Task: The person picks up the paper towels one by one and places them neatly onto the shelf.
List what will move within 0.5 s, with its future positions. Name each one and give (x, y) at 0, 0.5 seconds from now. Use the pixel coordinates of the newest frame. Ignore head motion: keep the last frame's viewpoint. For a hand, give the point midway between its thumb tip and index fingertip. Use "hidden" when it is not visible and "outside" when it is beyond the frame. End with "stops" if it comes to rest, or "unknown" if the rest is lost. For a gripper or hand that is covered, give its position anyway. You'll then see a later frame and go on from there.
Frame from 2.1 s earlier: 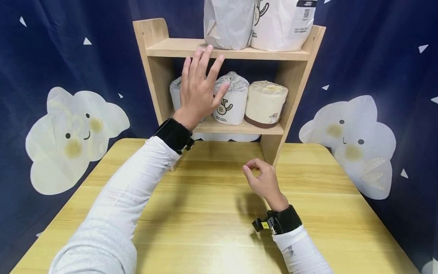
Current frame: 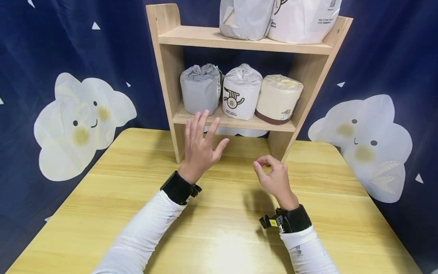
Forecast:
left hand: (223, 130) (218, 138)

